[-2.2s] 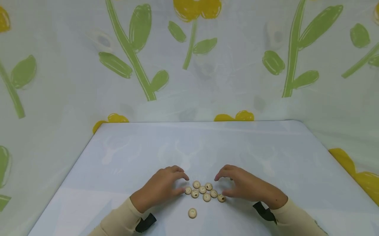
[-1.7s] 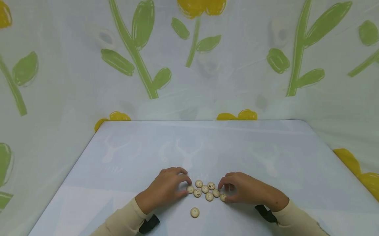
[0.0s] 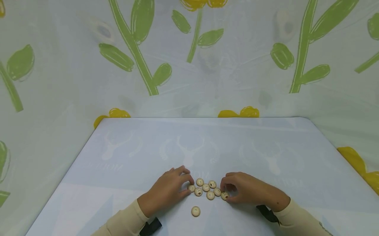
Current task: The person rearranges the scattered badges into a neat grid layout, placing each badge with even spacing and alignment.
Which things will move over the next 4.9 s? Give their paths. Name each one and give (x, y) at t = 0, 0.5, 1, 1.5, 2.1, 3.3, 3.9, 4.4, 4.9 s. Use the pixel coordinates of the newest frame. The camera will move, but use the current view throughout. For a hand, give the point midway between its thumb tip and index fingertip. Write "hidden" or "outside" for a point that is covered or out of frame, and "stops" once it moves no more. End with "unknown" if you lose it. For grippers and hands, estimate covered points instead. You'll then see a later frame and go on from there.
round wooden badge with dark mark: (225, 196) (225, 196) (224, 193) (223, 190) (221, 185) (212, 166) stops
right hand: (223, 198) (223, 198) (222, 195) (222, 193) (219, 188) (210, 169) stops

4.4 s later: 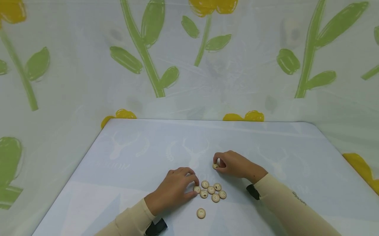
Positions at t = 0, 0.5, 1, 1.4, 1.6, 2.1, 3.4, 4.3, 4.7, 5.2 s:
right hand: (214, 169) (214, 169) (215, 170) (217, 174) (219, 176) (217, 183) (217, 189) (216, 188) (217, 187) (217, 184)

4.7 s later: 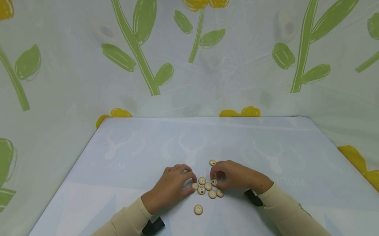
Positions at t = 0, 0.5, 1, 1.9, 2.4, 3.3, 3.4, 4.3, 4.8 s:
round wooden badge with dark mark: (214, 182) (215, 178) (215, 173) (218, 166) (221, 164) stops
right hand: (213, 184) (214, 181) (214, 176) (217, 169) (220, 166) stops

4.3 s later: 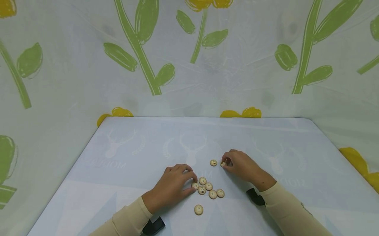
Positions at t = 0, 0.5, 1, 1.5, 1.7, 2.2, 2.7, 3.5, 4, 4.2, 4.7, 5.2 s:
right hand: (222, 166) (222, 166) (221, 166) (220, 166) (219, 167) (218, 171) (216, 176) (211, 182) (208, 186) (208, 187) stops

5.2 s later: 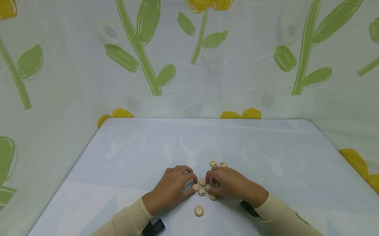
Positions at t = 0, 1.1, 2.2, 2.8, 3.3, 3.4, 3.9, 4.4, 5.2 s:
round wooden badge: (208, 187) (209, 187) (211, 184) (217, 175) (221, 171) (222, 170) (226, 167) (230, 166) (233, 166)
right hand: (206, 190) (207, 190) (210, 187) (215, 179) (219, 174) (220, 173) (224, 170) (229, 168) (232, 168)

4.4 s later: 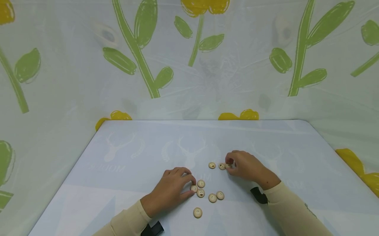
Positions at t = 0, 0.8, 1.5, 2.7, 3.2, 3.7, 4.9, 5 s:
right hand: (227, 169) (230, 169) (228, 167) (219, 194) (218, 197) (217, 197) (219, 193) (219, 192)

